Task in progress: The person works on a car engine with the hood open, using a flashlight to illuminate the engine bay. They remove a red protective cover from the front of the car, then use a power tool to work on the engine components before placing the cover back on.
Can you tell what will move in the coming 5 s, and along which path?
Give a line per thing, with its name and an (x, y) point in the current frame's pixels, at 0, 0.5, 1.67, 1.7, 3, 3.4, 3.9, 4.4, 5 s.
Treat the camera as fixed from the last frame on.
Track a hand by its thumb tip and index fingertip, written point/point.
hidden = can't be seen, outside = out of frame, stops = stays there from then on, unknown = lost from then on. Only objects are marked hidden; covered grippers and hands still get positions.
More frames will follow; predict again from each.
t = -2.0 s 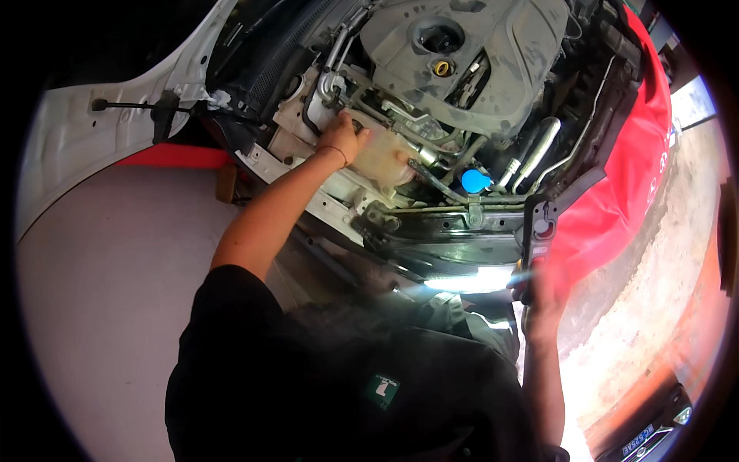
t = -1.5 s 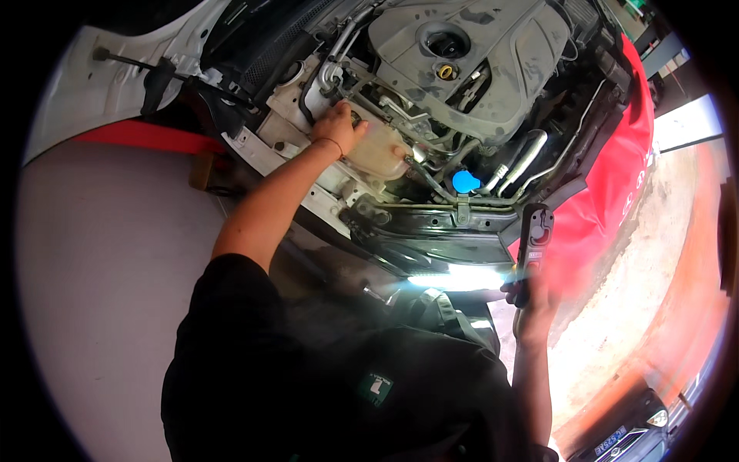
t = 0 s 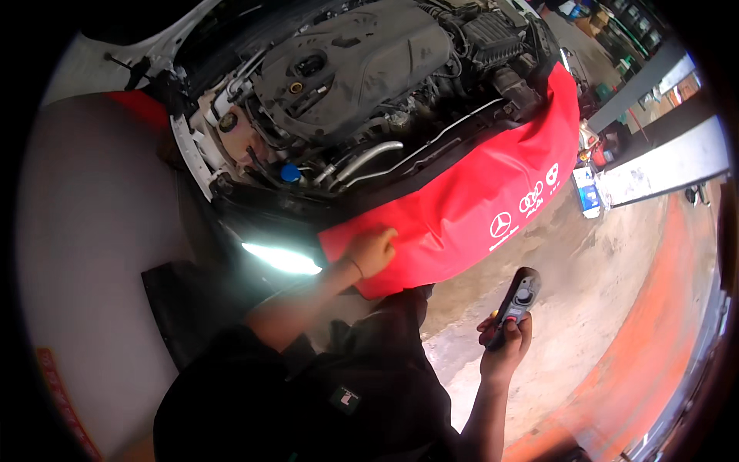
black and red work flashlight: (514, 306) (505, 116) (403, 116) (399, 115) (453, 122) (371, 94) (365, 101) (368, 105) (285, 78)
left hand: (390, 245)/(393, 235) (378, 227)/(376, 223) (383, 228)/(380, 222) (384, 228)/(380, 222) (383, 243)/(378, 242) (386, 228)/(381, 223) (387, 225)/(381, 222) stops
right hand: (512, 319)/(508, 316) (507, 125)/(504, 131) (413, 115)/(412, 123) (408, 114)/(408, 122) (463, 118)/(458, 127) (383, 95)/(379, 103) (373, 100)/(371, 110) (377, 103)/(374, 113) (295, 76)/(296, 88)

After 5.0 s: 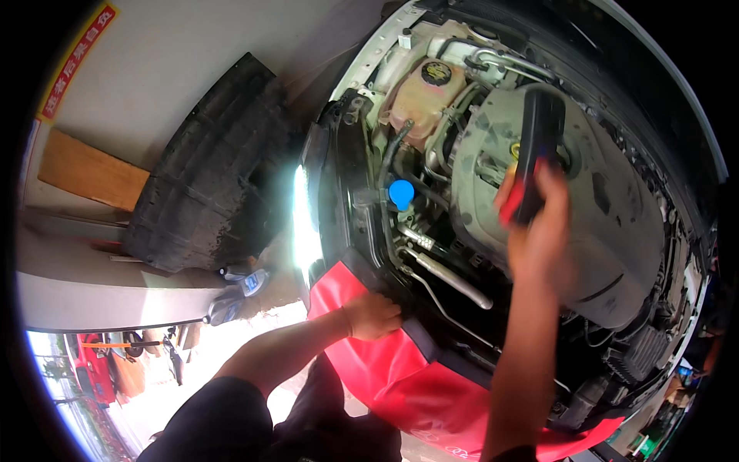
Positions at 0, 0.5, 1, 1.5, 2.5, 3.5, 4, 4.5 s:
black and red work flashlight: (535, 150) (489, 99) (458, 270) (330, 419) (131, 290) (102, 208) hidden hidden
left hand: (394, 328)/(394, 323) (404, 337)/(405, 332) (408, 338)/(414, 331) (320, 431)/(332, 413) (131, 289)/(129, 282) (102, 215)/(98, 200) (206, 290)/(208, 273) (244, 289)/(247, 287)
right hand: (544, 168)/(525, 174) (496, 97)/(488, 106) (454, 293)/(452, 283) (327, 433)/(327, 425) (184, 290)/(192, 289) (228, 305)/(232, 307) (257, 356)/(267, 354) (341, 461)/(341, 459)

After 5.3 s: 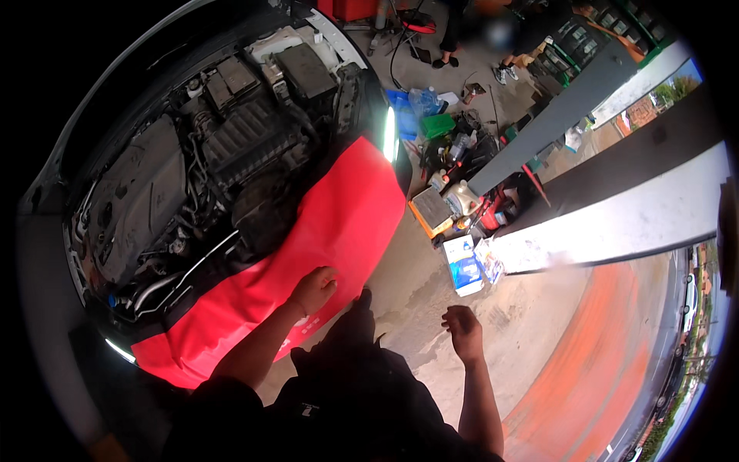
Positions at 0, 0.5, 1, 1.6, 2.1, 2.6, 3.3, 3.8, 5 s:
teal air blow gun with black hose: hidden hidden hidden hidden (435, 25) (441, 64) (449, 202) (303, 317) (138, 297)
left hand: (335, 284)/(336, 273) (420, 125)/(416, 114) (415, 18)/(405, 10) (417, 14)/(407, 8) outside outside (473, 198)/(465, 194) (297, 313)/(289, 308) (129, 334)/(121, 330)
right hand: (449, 316)/(448, 311) (515, 223)/(510, 224) (507, 132)/(504, 136) (498, 109)/(497, 114) (491, 106)/(490, 109) (459, 49)/(463, 48) (486, 52)/(481, 60) (421, 86)/(435, 96) (137, 298)/(142, 291)

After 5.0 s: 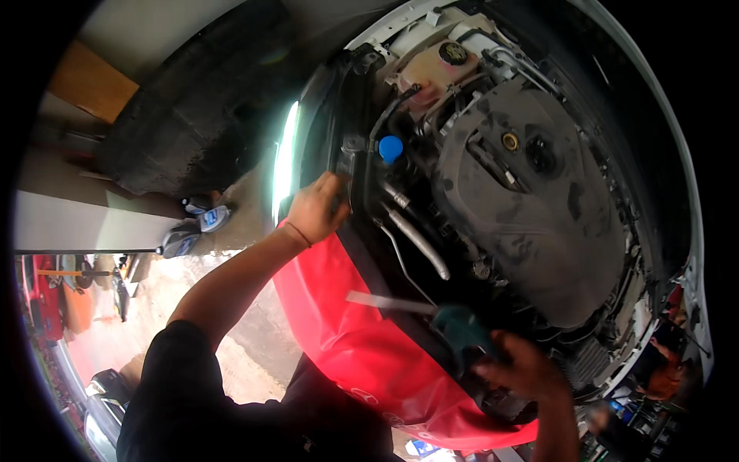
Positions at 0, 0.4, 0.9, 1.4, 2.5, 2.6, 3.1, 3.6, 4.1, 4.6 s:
teal air blow gun with black hose: (464, 333) (528, 104) (483, 85) (510, 76) (510, 67) (511, 70) (491, 110) (477, 118) (487, 160) (427, 193)
left hand: (347, 207)/(349, 184) (356, 228)/(358, 207) (362, 229)/(362, 210) stops
right hand: (478, 373)/(476, 349) (521, 134)/(527, 127) (498, 110)/(500, 86) (519, 97)/(529, 87) (513, 90)/(519, 89) (515, 93)/(520, 92) (506, 129)/(511, 111) (492, 132)/(496, 127) (502, 188)/(506, 166) (426, 223)/(443, 215)

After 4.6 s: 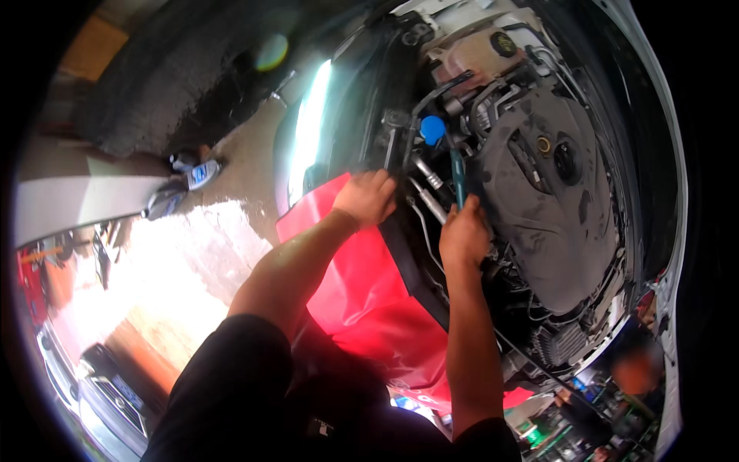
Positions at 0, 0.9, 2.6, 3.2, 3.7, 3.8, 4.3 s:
teal air blow gun with black hose: (458, 176) (463, 159) (470, 124) (540, 135) (545, 96) (541, 95) (540, 140)
right hand: (454, 205)/(470, 199) (447, 177)/(445, 186) (473, 156)/(480, 154) (539, 163)/(553, 162) (540, 118)/(545, 132) (536, 116)/(541, 131) (535, 171)/(538, 176)

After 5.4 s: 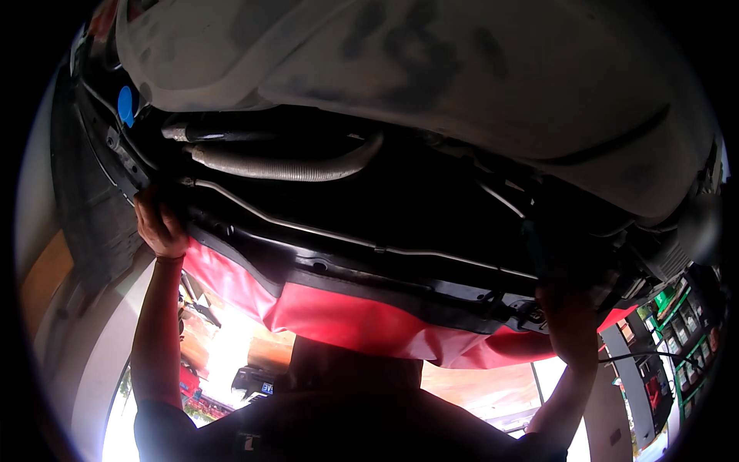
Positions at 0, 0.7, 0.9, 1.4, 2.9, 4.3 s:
teal air blow gun with black hose: (538, 248) (512, 212) (482, 200) (507, 203) (543, 235) (510, 198)
right hand: (541, 292)/(552, 279) (532, 245)/(549, 227) (504, 234)/(520, 218) (527, 239)/(540, 223) (558, 270)/(563, 255) (536, 238)/(546, 216)

